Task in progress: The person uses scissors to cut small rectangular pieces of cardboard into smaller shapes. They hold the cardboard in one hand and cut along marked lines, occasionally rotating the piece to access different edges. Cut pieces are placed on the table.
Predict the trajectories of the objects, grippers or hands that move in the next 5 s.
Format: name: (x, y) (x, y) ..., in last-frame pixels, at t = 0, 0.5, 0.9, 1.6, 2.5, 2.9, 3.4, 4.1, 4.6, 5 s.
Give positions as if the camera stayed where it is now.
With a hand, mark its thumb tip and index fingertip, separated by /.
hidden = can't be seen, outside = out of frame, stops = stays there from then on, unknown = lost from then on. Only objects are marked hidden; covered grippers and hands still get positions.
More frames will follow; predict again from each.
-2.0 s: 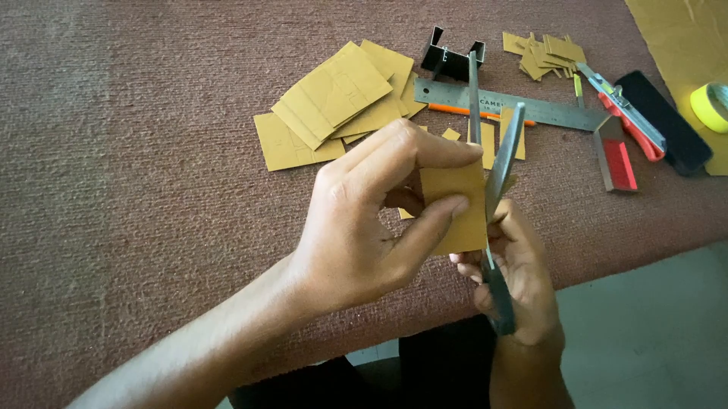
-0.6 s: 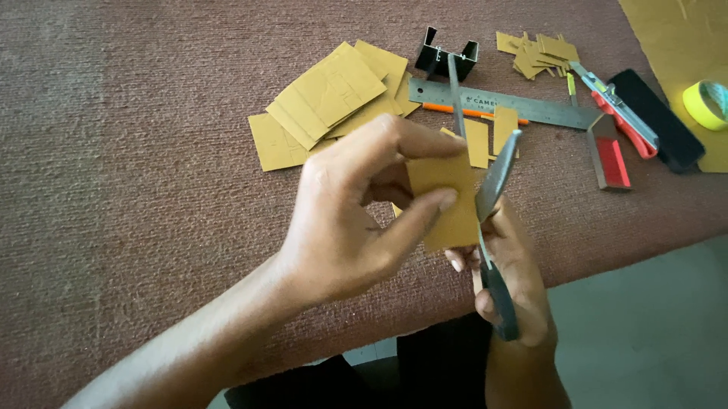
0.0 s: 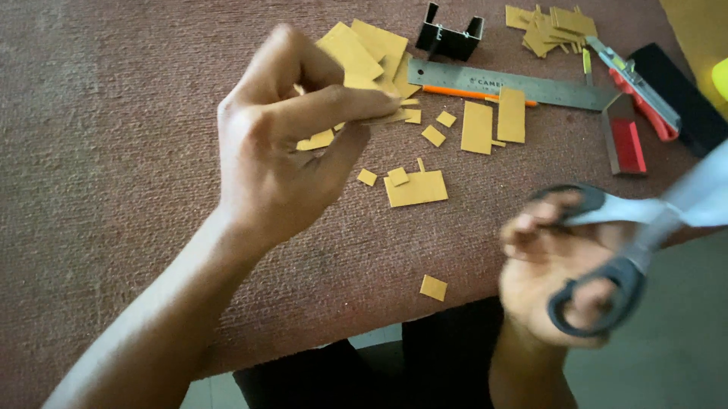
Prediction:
black-handled scissors: (665, 214) (685, 221) (577, 199) (517, 182) (495, 182) (492, 183) (494, 184) (491, 181) (493, 186) (491, 187)
small cardboard rectangle: (381, 115) (456, 136) (456, 136) (456, 136) hidden hidden hidden hidden hidden hidden
large marked cardboard rectangle: (347, 55) (347, 55) (343, 72) (415, 55) (449, 110) (451, 111) (454, 113) (450, 107) (460, 125) (457, 125)
left hand: (382, 101)/(397, 103) (321, 101)/(317, 54) (326, 121)/(299, 39) (378, 125)/(369, 43) (418, 178)/(424, 108) (421, 178)/(421, 110) (423, 179)/(424, 113) (420, 173)/(419, 109) (428, 187)/(427, 123) (428, 184)/(424, 124)
right hand: (599, 293)/(596, 210) (615, 270)/(678, 220) (539, 255)/(583, 217) (524, 255)/(504, 205) (521, 262)/(479, 209) (518, 261)/(481, 211) (517, 262)/(482, 217) (503, 249)/(481, 224) (509, 259)/(488, 228) (499, 261)/(481, 226)

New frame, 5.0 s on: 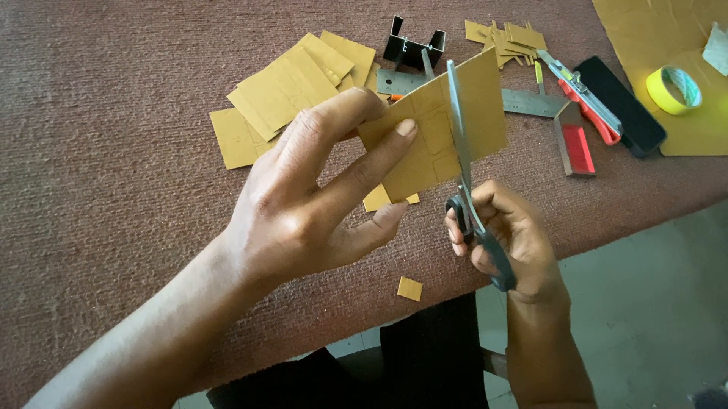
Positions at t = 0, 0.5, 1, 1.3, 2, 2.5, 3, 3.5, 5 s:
black-handled scissors: (464, 186) (468, 190) (466, 189) (468, 192) (475, 192) (459, 201) (445, 212) (434, 210) (436, 208)
large marked cardboard rectangle: (433, 126) (441, 135) (439, 135) (445, 139) (459, 143) (427, 105) (422, 128) (421, 154) (427, 159)
left hand: (407, 183)/(402, 126) (412, 193)/(411, 141) (410, 192)/(410, 139) (413, 196)/(414, 139) (426, 213)/(412, 126) (378, 148)/(372, 138) (360, 136)/(390, 52) (360, 147)/(404, 89) (368, 154)/(413, 101)
right hand: (475, 254)/(456, 223) (486, 256)/(461, 225) (473, 252)/(458, 227) (479, 250)/(463, 225) (471, 249)/(464, 223) (492, 274)/(452, 227) (494, 278)/(447, 239) (476, 269)/(437, 234) (494, 277)/(442, 236)

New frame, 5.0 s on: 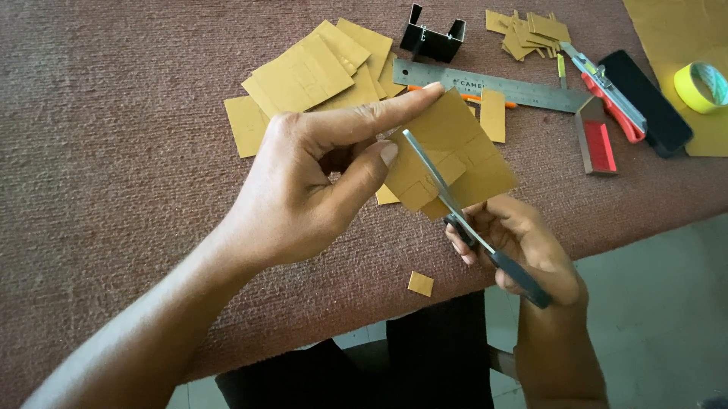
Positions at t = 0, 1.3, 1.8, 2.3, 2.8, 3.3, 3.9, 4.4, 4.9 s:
large marked cardboard rectangle: (447, 153) (452, 158) (459, 160) (459, 163) (455, 152) (455, 152) (454, 145) (462, 161) (444, 97)
left hand: (385, 148)/(434, 93) (424, 184)/(392, 215) (416, 178)/(384, 214) (416, 181)/(376, 214) (411, 172)/(393, 208) (412, 172)/(385, 209) (405, 168)/(382, 205) (419, 181)/(393, 213) (383, 129)/(364, 159)
right hand: (509, 278)/(456, 233) (475, 280)/(460, 226) (476, 273)/(456, 228) (467, 274)/(459, 227) (470, 239)/(452, 234) (486, 261)/(454, 238) (468, 263)/(457, 241) (472, 276)/(455, 233) (481, 291)/(450, 235)

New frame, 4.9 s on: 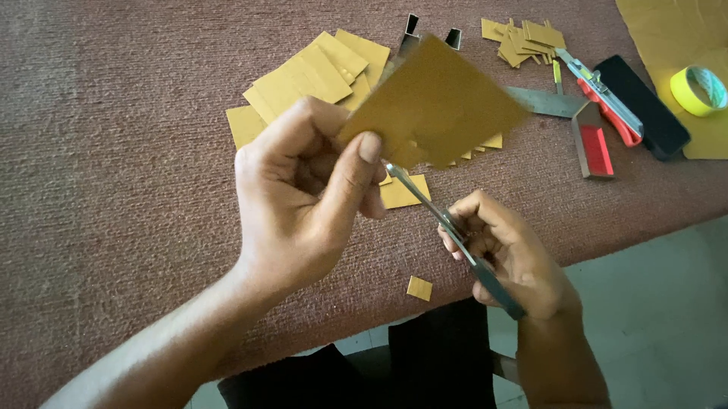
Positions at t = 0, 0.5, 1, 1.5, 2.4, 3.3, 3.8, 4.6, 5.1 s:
black-handled scissors: (441, 218) (460, 211) (450, 205) (440, 215) (437, 203) (443, 208) (449, 213) (453, 218) (480, 198)
large marked cardboard rectangle: (435, 105) (426, 137) (411, 138) (414, 144) (407, 131) (430, 154) (438, 167) (444, 170) (449, 120)
left hand: (376, 136)/(359, 165) (411, 184)/(398, 223) (417, 201)/(410, 228) (408, 203)/(384, 221) (406, 193)/(388, 225) (413, 194)/(369, 223) (424, 202)/(397, 233) (427, 203)/(404, 230) (396, 161)/(367, 175)
right hand: (476, 293)/(447, 239) (478, 264)/(450, 234) (477, 275)/(451, 235) (477, 288)/(447, 240) (464, 264)/(450, 239) (464, 281)/(451, 239) (476, 291)/(446, 232) (474, 295)/(448, 226) (495, 266)/(474, 213)

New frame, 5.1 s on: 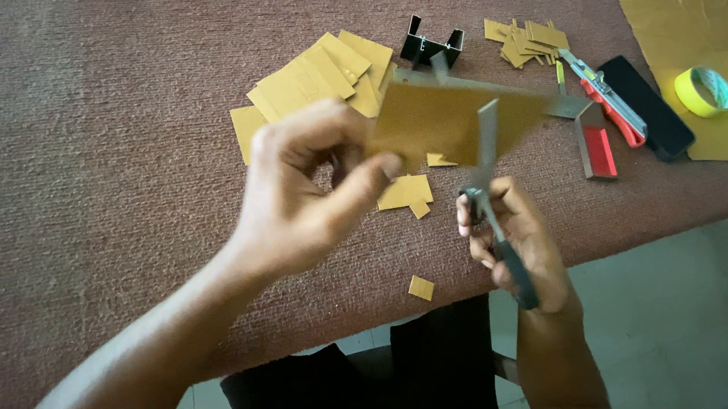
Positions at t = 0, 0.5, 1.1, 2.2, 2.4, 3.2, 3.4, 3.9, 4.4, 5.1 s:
black-handled scissors: (481, 199) (456, 210) (465, 204) (467, 205) (464, 200) (452, 202) (450, 200) (460, 211) (454, 205) (458, 213)
large marked cardboard rectangle: (449, 120) (349, 115) (401, 121) (421, 145) (419, 142) (413, 166) (411, 165) (424, 182) (420, 182) (426, 199)
left hand: (397, 161)/(367, 175) (332, 89)/(306, 82) (394, 164)/(399, 140) (409, 180)/(396, 196) (409, 178)/(397, 195) (402, 163)/(397, 184) (400, 161)/(397, 183) (412, 171)/(395, 201) (406, 169)/(406, 190) (416, 182)/(418, 199)
right hand: (496, 266)/(475, 214) (471, 265)/(461, 225) (492, 260)/(465, 229) (484, 257)/(461, 231) (482, 255)/(465, 234) (472, 265)/(460, 234) (467, 263)/(460, 236) (474, 262)/(460, 235) (468, 266)/(459, 239) (466, 273)/(463, 240)

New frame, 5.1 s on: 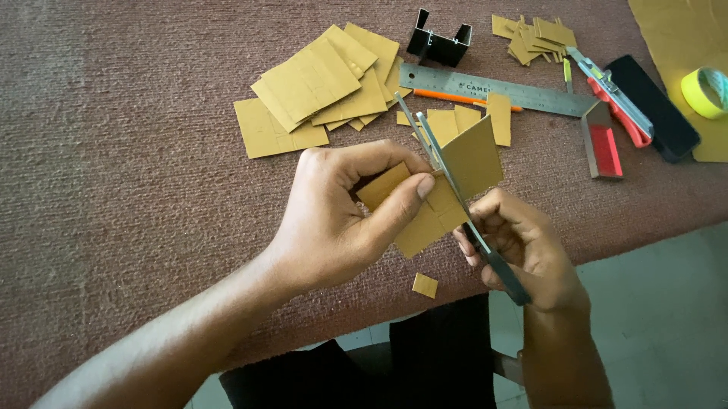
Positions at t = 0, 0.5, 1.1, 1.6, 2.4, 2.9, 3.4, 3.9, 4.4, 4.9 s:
black-handled scissors: (464, 210) (467, 214) (467, 214) (467, 214) (456, 211) (480, 192) (609, 163) (469, 193) (452, 184) (449, 194)
large marked cardboard rectangle: (436, 195) (440, 207) (440, 211) (441, 214) (434, 224) (300, 101) (376, 123) (366, 107) (428, 128) (430, 135)
left hand: (426, 177)/(426, 194) (433, 187)/(435, 204) (437, 194)/(441, 208) (441, 207)/(440, 209) (439, 211)/(430, 223) (289, 40)/(296, 56) (370, 140)/(361, 74) (359, 86)/(356, 98) (404, 142)/(398, 175) (422, 173)/(419, 176)
right hand: (472, 271)/(468, 238) (483, 282)/(468, 233) (494, 284)/(464, 227) (497, 285)/(463, 230) (473, 279)/(459, 230) (489, 263)/(472, 206) (594, 231)/(542, 185) (479, 259)/(477, 217) (473, 254)/(467, 220) (478, 259)/(463, 232)

